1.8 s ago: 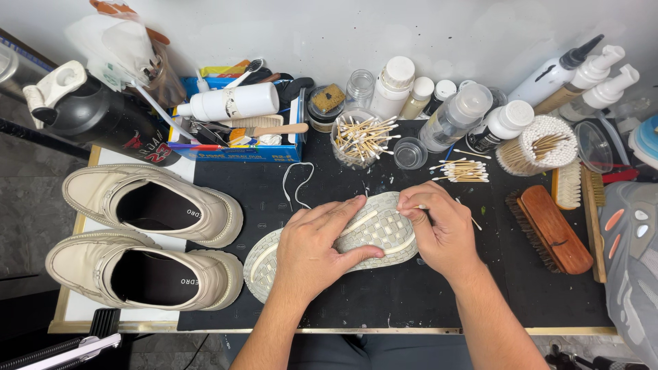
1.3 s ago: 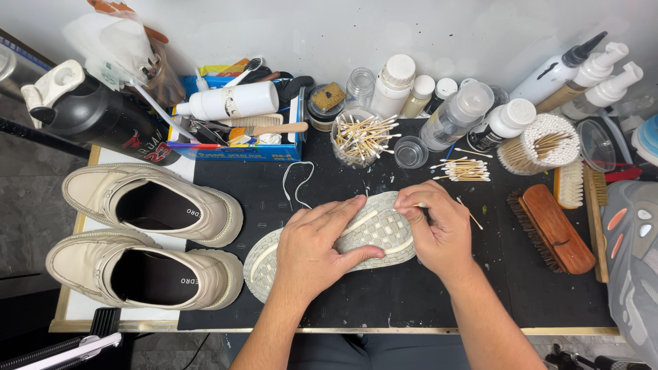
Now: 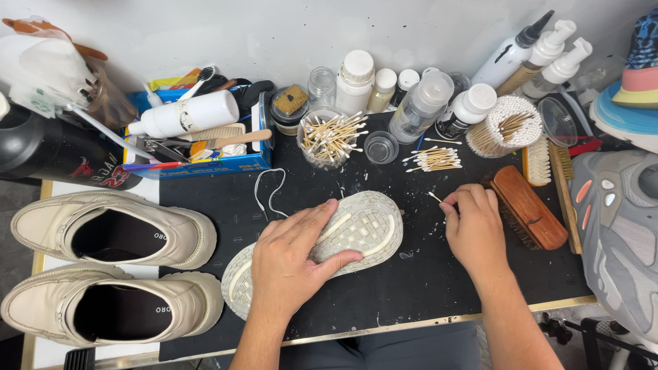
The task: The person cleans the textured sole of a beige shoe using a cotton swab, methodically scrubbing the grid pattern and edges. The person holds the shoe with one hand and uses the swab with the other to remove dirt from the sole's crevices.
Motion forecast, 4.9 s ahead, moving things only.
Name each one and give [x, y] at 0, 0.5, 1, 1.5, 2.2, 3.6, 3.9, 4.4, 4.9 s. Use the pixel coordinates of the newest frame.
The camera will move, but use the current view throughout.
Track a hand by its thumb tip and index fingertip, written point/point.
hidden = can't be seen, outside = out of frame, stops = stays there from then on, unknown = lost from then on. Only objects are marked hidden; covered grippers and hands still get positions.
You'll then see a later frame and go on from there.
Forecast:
wooden cotton swab: [443, 202] [429, 194] [395, 150] [395, 153] [396, 196] [411, 174] [399, 154] [418, 176] [402, 199]
right hand: [444, 205]/[450, 202] [427, 193]/[423, 182] [386, 150]/[386, 146] [387, 155]/[394, 150] [389, 205]/[394, 198] [405, 175]/[408, 172] [394, 154]/[393, 148] [437, 170]/[418, 175] [403, 200]/[393, 199]

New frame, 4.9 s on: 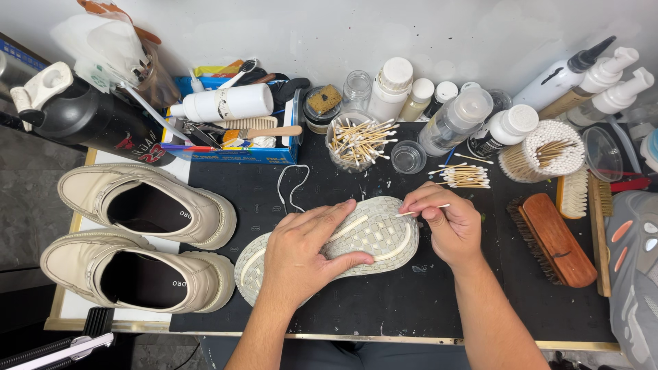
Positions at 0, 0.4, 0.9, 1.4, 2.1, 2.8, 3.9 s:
wooden cotton swab: [423, 211] [424, 210] [423, 210] [417, 221] [422, 219] [418, 215] [428, 228]
right hand: [424, 211]/[413, 210] [406, 216]/[413, 213] [403, 213]/[411, 210] [397, 220]/[403, 219] [398, 219]/[403, 216] [398, 215]/[407, 210] [408, 228]/[415, 225]

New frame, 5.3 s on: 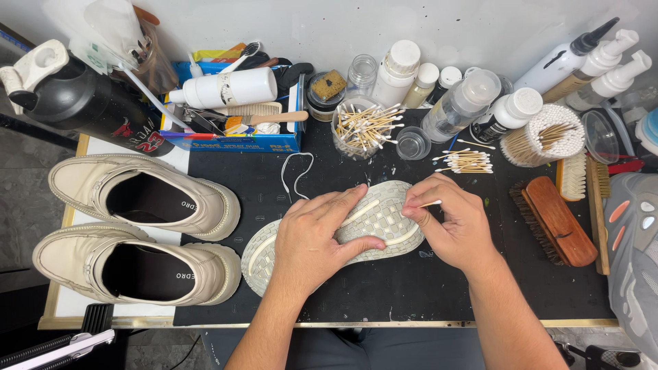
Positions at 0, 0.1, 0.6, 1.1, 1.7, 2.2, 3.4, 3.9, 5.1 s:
wooden cotton swab: [422, 207] [423, 207] [420, 205] [421, 206] [419, 205] [423, 213] [438, 219] [436, 232] [441, 216]
right hand: [404, 209]/[412, 208] [405, 211]/[412, 210] [402, 207]/[413, 206] [405, 209]/[413, 207] [404, 207]/[412, 206] [407, 216]/[414, 215] [420, 218]/[425, 218] [413, 230]/[420, 226] [426, 220]/[427, 220]

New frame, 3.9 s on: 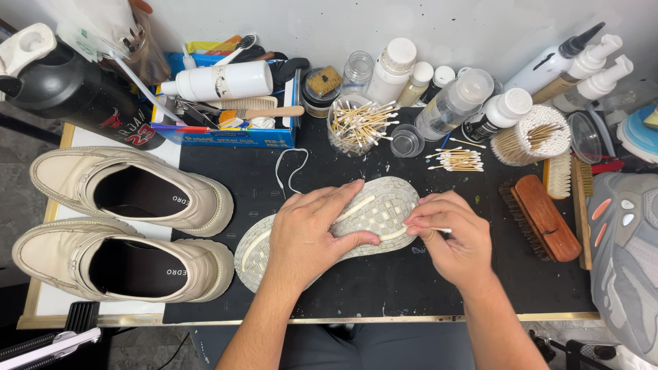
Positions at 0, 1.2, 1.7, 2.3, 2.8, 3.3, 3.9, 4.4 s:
wooden cotton swab: [429, 228] [433, 214] [431, 212] [431, 213] [429, 215] [415, 216] [411, 218] [420, 210]
right hand: [406, 227]/[414, 222] [418, 217]/[420, 217] [411, 214]/[415, 215] [410, 217]/[413, 217] [410, 217]/[411, 216] [399, 216]/[403, 213] [398, 218]/[403, 219] [402, 213]/[406, 216]

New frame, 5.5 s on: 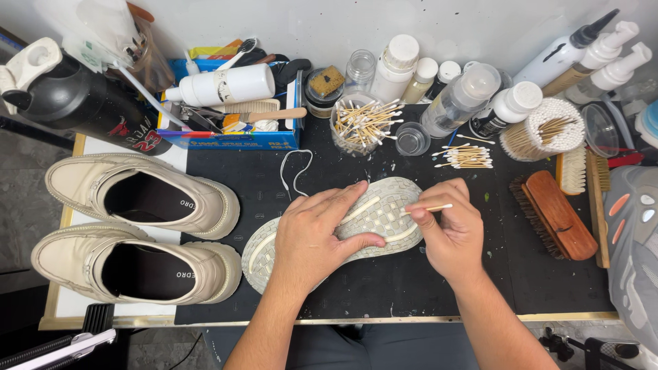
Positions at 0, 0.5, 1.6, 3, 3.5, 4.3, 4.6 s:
wooden cotton swab: [428, 210] [410, 212] [433, 141] [422, 213] [413, 208] [410, 213] [406, 212]
right hand: [407, 209]/[407, 208] [394, 214]/[398, 214] [429, 145]/[432, 138] [412, 218]/[420, 217] [401, 211]/[410, 208] [397, 220]/[408, 213] [400, 215]/[408, 213]

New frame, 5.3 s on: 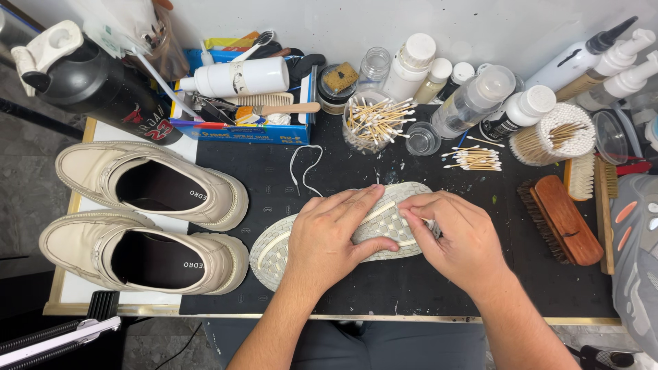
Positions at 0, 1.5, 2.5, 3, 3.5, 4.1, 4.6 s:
wooden cotton swab: [419, 217] [425, 226] [414, 224] [414, 227] [419, 229] [419, 231] [472, 214]
right hand: [407, 215]/[419, 215] [410, 224]/[422, 226] [400, 224]/[410, 223] [400, 227]/[409, 226] [409, 228]/[416, 227] [407, 232]/[414, 228] [464, 212]/[474, 210]

